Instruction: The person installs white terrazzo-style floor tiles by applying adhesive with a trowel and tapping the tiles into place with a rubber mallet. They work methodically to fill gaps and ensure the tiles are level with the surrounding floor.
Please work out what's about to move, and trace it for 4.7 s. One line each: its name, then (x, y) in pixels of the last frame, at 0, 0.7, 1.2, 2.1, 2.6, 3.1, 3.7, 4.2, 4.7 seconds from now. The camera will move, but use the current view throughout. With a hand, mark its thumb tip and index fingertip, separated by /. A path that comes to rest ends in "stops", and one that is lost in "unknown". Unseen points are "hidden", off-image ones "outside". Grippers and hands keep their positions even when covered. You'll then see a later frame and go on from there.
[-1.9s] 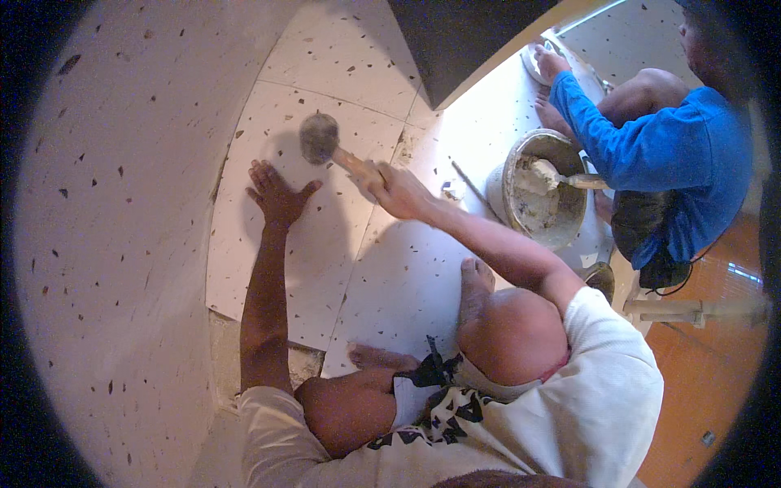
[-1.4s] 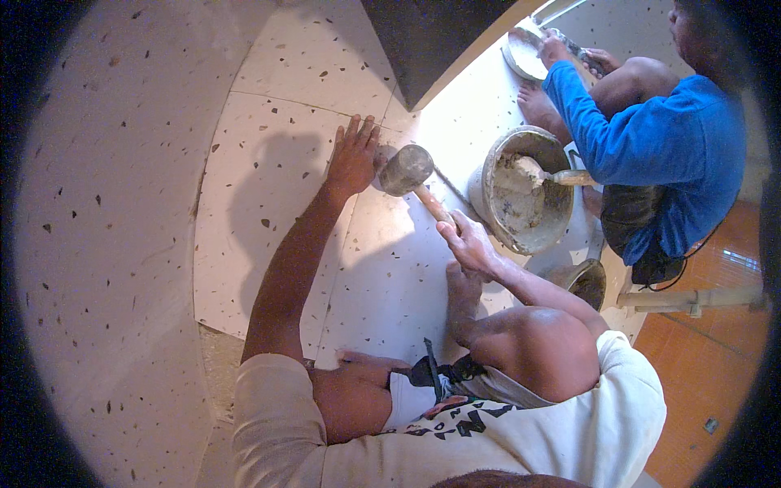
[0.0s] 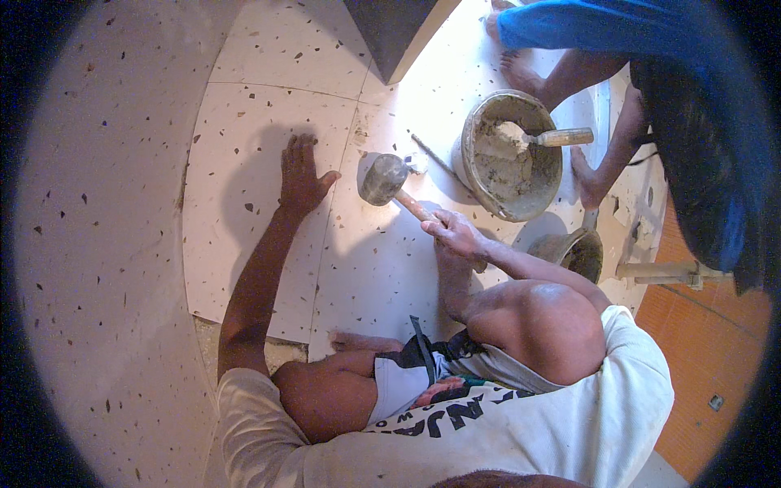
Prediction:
rubber mallet with wooden handle: (398, 193) (411, 189) stops
white cloth rag: hidden hidden hidden hidden (483, 238) (443, 186) (418, 191) (371, 226) (337, 156)
left hand: (333, 174)/(309, 138) (333, 171)/(293, 134) (323, 158)/(306, 139) (303, 147)/(294, 134) (331, 164)/(329, 161) (293, 177)/(296, 174) (283, 205)/(292, 202) (372, 224)/(375, 229) (352, 188)/(337, 156)
right hand: (423, 226)/(430, 227) (461, 248)/(463, 241) (439, 254)/(439, 252) (435, 245)/(436, 247) (488, 249)/(484, 247) (454, 191)/(442, 190) (423, 201)/(416, 202) (391, 241)/(389, 215) (431, 215)/(427, 186)

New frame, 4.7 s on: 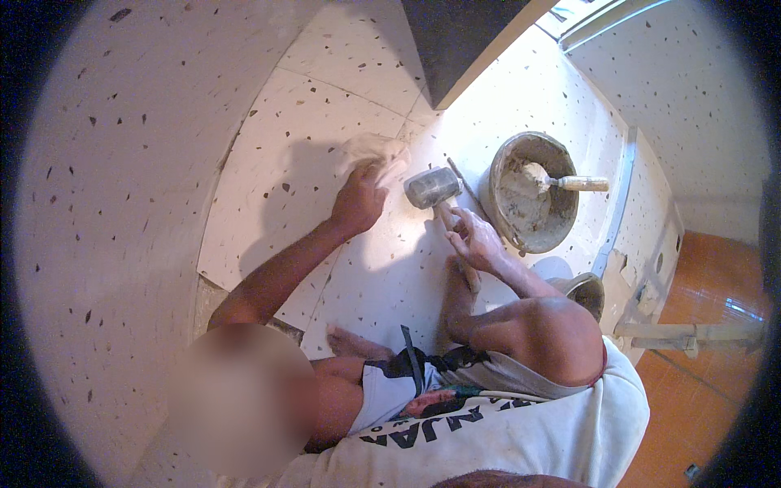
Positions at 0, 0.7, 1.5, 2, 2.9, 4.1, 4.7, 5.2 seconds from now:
rubber mallet with wooden handle: (442, 207) (440, 209) (440, 210) (448, 209) (445, 205) (435, 174) (384, 148) (380, 135)
white cloth rag: (378, 162) (370, 110) (383, 126) (313, 84) (253, 146) (324, 218) (314, 219) (314, 219)
left hand: (385, 194)/(378, 162) (376, 119)/(369, 93) (390, 146)/(387, 117) (315, 88)/(304, 70) (257, 149)/(248, 133) (328, 222)/(309, 199) (372, 183)/(345, 151) (374, 182)/(344, 149)
right hand: (451, 235)/(453, 207) (458, 245)/(458, 221) (452, 250)/(455, 221) (458, 249)/(459, 220) (458, 244)/(457, 221) (436, 202)/(440, 196) (396, 166)/(402, 154) (394, 155)/(399, 143)

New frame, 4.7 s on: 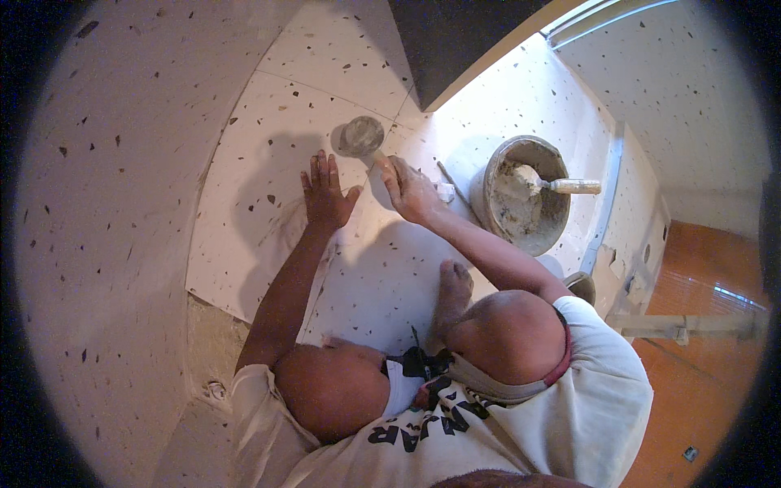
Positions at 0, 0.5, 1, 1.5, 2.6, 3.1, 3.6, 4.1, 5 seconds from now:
rubber mallet with wooden handle: (372, 154) (367, 140) (376, 142) (372, 137) (385, 153) (362, 180) (358, 192) (399, 200) (415, 223)
white cloth rag: (305, 227) (305, 227) (305, 227) (305, 227) (305, 227) (305, 227) (327, 291) (341, 307) (325, 323)
left hand: (359, 189)/(330, 157) (361, 187)/(328, 154) (363, 186)/(331, 153) (361, 188)/(329, 155) (359, 227)/(338, 197) (368, 273)/(348, 245) (367, 276)/(345, 249) (363, 306)/(340, 288) (341, 324)/(322, 310)
right hand: (385, 173)/(390, 160) (382, 161)/(386, 147) (382, 158)/(389, 143) (379, 158)/(387, 146) (394, 171)/(399, 162) (377, 197)/(382, 183) (376, 208)/(378, 192) (407, 217)/(411, 206) (423, 241)/(426, 225)

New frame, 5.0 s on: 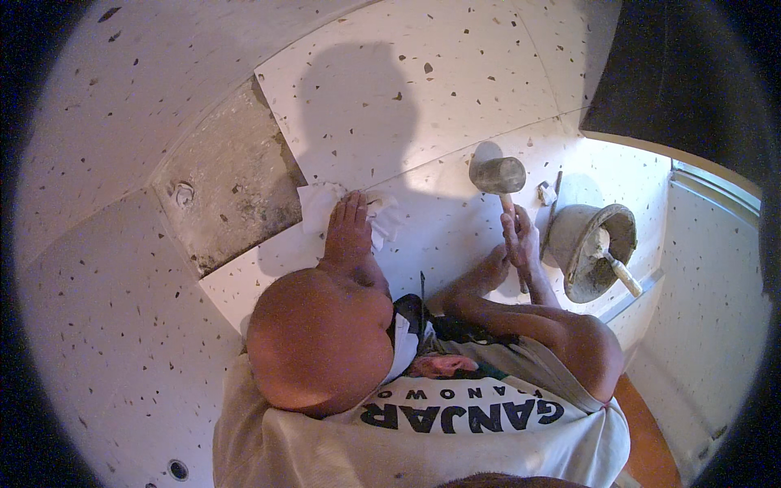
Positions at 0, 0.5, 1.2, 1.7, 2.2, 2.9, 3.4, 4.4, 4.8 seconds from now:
rubber mallet with wooden handle: (505, 195) (502, 198) (504, 197) (502, 133) (405, 18) (387, 14) (336, 47) (356, 30) (370, 20)
white cloth rag: (351, 212) (372, 188) (365, 138) (378, 71) (379, 61) (378, 60) (372, 56) (370, 72) (362, 77)
left hand: (366, 224)/(360, 198) (373, 191)/(363, 170) (388, 154)/(371, 118) (387, 93)/(362, 61) (399, 83)/(373, 53) (397, 83)/(371, 52) (395, 84)/(369, 49) (392, 83)/(368, 50) (391, 94)/(376, 69)
right hand: (503, 214)/(509, 204) (501, 217)/(507, 208) (502, 216)/(506, 208) (509, 155)/(512, 143) (407, 34)/(416, 30) (395, 35)/(405, 30) (352, 62)/(357, 46) (366, 46)/(382, 35) (373, 41)/(388, 33)

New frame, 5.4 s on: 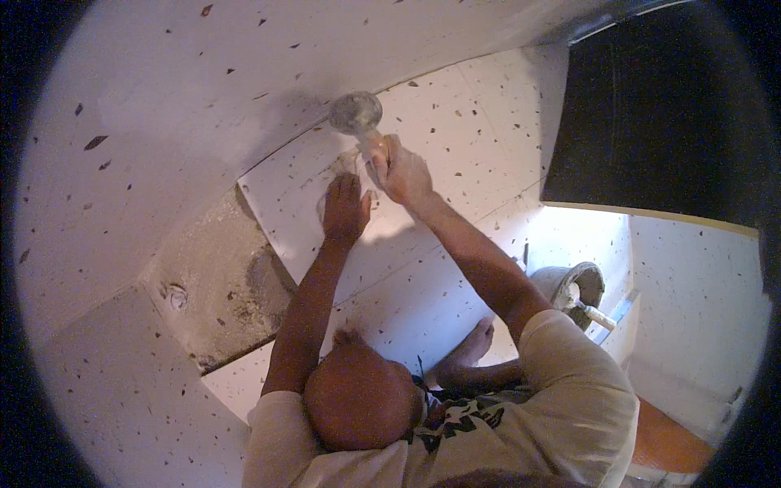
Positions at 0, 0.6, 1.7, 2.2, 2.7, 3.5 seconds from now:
rubber mallet with wooden handle: (365, 132) (397, 122) (463, 165) stops
white cloth rag: (347, 177) (363, 170) (370, 157) (365, 158) (359, 172) (359, 172)
left hand: (367, 195)/(354, 177) (366, 193)/(353, 170) (367, 185)/(349, 155) (367, 185)/(350, 158) (375, 250)/(355, 199) (367, 279)/(342, 242)
right hand: (373, 149)/(385, 137) (401, 142)/(413, 137) (473, 112)/(489, 116) (459, 81)/(477, 88) (498, 145)/(511, 147) (492, 185)/(500, 179)

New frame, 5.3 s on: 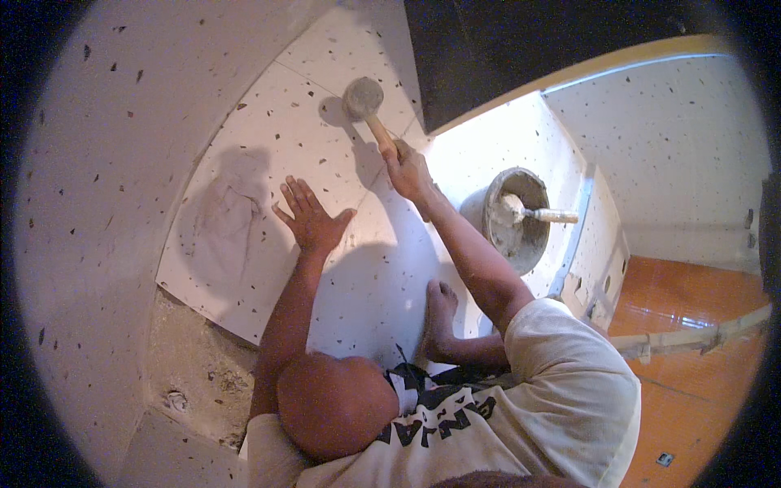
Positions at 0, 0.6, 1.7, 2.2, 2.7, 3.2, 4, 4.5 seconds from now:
rubber mallet with wooden handle: (371, 118) (379, 145) (351, 101) (313, 101) (334, 103) (405, 125) (395, 149) (400, 132)
left hand: (353, 214)/(300, 184) (362, 200)/(307, 170) (360, 204)/(306, 174) (341, 201)/(290, 173) unknown
right hand: (383, 150)/(391, 150) (384, 169)/(395, 170) (359, 140)/(367, 137) (315, 135)/(332, 132) (342, 125)/(354, 126) (399, 153)/(404, 162) (402, 171)/(409, 178) (396, 166)/(400, 171)

